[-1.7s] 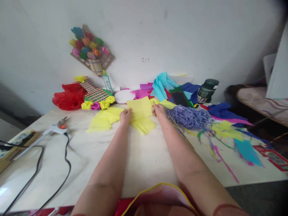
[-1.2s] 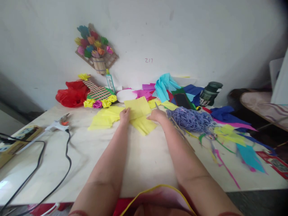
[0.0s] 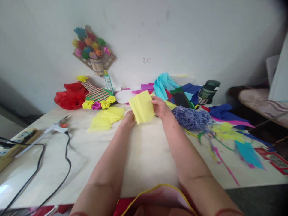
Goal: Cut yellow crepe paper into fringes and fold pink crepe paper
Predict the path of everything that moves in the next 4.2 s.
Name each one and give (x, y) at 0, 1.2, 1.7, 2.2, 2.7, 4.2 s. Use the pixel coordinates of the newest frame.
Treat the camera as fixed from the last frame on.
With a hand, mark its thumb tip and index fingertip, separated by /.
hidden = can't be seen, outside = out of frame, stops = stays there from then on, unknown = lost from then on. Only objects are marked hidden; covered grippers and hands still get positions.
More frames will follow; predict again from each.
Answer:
folded yellow crepe paper: (143, 107) (141, 113) (140, 114) stops
left hand: (138, 109)/(140, 108) (136, 115)/(139, 110) (134, 109)/(132, 107) (133, 108)/(132, 110) (135, 112)/(134, 114) (137, 117)/(134, 116)
right hand: (150, 101)/(149, 101) (145, 113)/(146, 110) (143, 115)/(145, 111) (141, 116)/(144, 112) (140, 117)/(143, 112) (145, 114)/(144, 112)

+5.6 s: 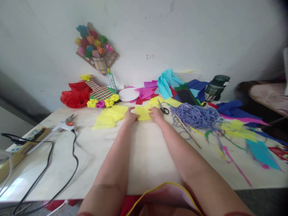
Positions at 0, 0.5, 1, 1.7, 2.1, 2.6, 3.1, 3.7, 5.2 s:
left hand: (139, 116)/(135, 108) (139, 116)/(138, 109) (139, 116)/(138, 111) (139, 117)/(137, 111) (138, 117)/(137, 111) (139, 116)/(132, 107) (138, 114)/(133, 109) (139, 114)/(138, 116) (135, 115)/(135, 116)
right hand: (150, 113)/(148, 110) (150, 113)/(148, 110) (150, 112)/(149, 110) (149, 111)/(148, 109) (139, 118)/(140, 112) (141, 119)/(139, 112) (140, 119)/(140, 112) (138, 120)/(140, 112) (140, 118)/(140, 112)

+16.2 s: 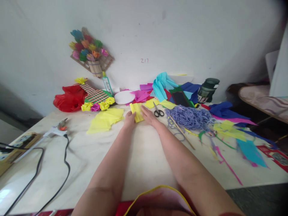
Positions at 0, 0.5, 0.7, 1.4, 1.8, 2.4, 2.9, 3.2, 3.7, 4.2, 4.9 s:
folded yellow crepe paper: (137, 112) (139, 110) (139, 110) (138, 109) (136, 108) (135, 109) (132, 108) (126, 108) stops
black-handled scissors: (158, 111) (158, 111) (158, 111) (158, 111) (158, 111) (157, 109) (148, 108) (147, 113) (147, 117) (141, 117) (140, 116)
left hand: (137, 111)/(138, 110) (137, 111)/(138, 109) (137, 111)/(139, 109) (138, 111)/(139, 109) (136, 110)/(136, 108) (134, 110)/(135, 108) (131, 109)/(132, 108) (127, 109)/(127, 106) stops
right hand: (141, 113)/(141, 106) (142, 109)/(143, 110) (141, 111)/(143, 111) (138, 114)/(142, 109) (144, 112)/(146, 108) (157, 113)/(158, 111) (150, 112)/(149, 108) (147, 115)/(146, 115) (148, 119)/(147, 121) (140, 118)/(140, 120) (139, 118)/(141, 120)

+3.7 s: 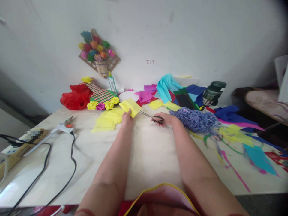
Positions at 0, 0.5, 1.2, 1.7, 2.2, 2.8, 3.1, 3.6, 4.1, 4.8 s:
black-handled scissors: (153, 118) (146, 118) stops
right hand: (153, 119)/(152, 122) (145, 118)/(145, 121) stops

